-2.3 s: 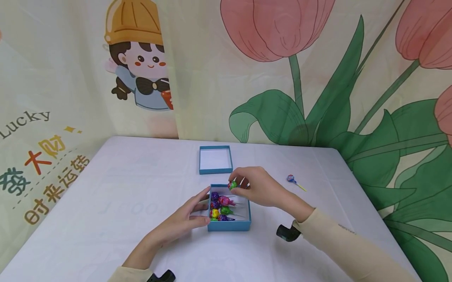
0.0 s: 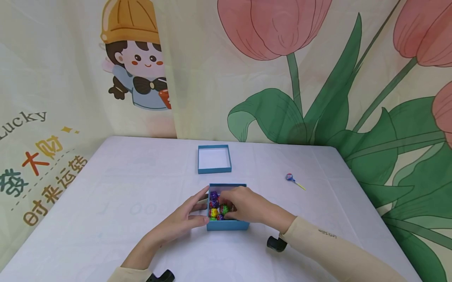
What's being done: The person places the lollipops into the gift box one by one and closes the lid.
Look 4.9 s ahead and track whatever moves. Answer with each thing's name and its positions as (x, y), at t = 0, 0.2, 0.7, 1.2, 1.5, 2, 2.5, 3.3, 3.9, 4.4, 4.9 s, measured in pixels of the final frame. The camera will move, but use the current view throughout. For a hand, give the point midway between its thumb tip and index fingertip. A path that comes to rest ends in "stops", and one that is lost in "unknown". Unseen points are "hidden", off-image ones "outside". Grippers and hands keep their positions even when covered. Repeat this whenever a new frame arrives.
blue and red lollipop: (291, 178) (291, 178) (291, 178) (291, 176) (291, 175) (290, 173) (291, 174) (286, 173) (266, 175) (245, 182) (231, 190)
right hand: (210, 210) (210, 209) (228, 188) (259, 169) (269, 169) (274, 173) (274, 175) (268, 175) (250, 176) (230, 184) (216, 193)

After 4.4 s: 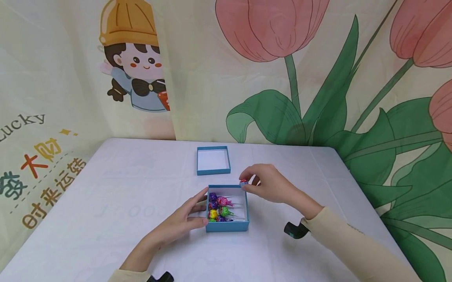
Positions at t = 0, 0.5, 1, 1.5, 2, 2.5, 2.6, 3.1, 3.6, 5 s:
blue and red lollipop: (244, 183) (230, 191) (224, 204) (223, 214) (222, 217) stops
right hand: (229, 185) (215, 194) (210, 204) (210, 213) (210, 217) (210, 218) (210, 218) (215, 204) (230, 166) (219, 163)

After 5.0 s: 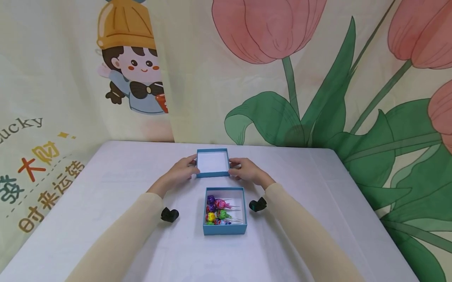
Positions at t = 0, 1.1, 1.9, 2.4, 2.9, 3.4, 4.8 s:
blue gift box lid: (213, 162) (227, 158) (228, 165) stops
left hand: (188, 161) (199, 157) (199, 166) (199, 169) (199, 169) (196, 166) (196, 160)
right hand: (217, 165) (232, 161) (235, 171) (236, 174) (237, 173) (234, 167) (235, 160)

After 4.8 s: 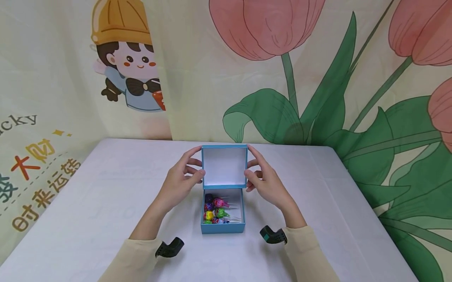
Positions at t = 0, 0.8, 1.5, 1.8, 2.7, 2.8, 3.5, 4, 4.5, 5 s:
blue gift box lid: (225, 166) (225, 166) (226, 162) (226, 162) (223, 162) (223, 162) (223, 161) (224, 163) (225, 166) (227, 176)
left hand: (193, 159) (194, 159) (196, 162) (196, 163) (194, 165) (194, 165) (195, 164) (195, 163) (195, 167) (197, 175)
right hand: (233, 159) (235, 158) (235, 160) (234, 162) (232, 166) (232, 166) (232, 164) (232, 163) (233, 167) (235, 176)

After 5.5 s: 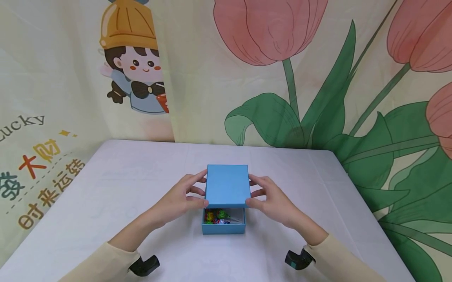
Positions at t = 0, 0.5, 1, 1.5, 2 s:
blue gift box lid: (227, 186) (226, 194) (224, 200) (224, 203) (224, 205)
left hand: (198, 184) (197, 191) (194, 197) (194, 199) (193, 201)
right hand: (235, 186) (234, 194) (232, 199) (232, 202) (231, 203)

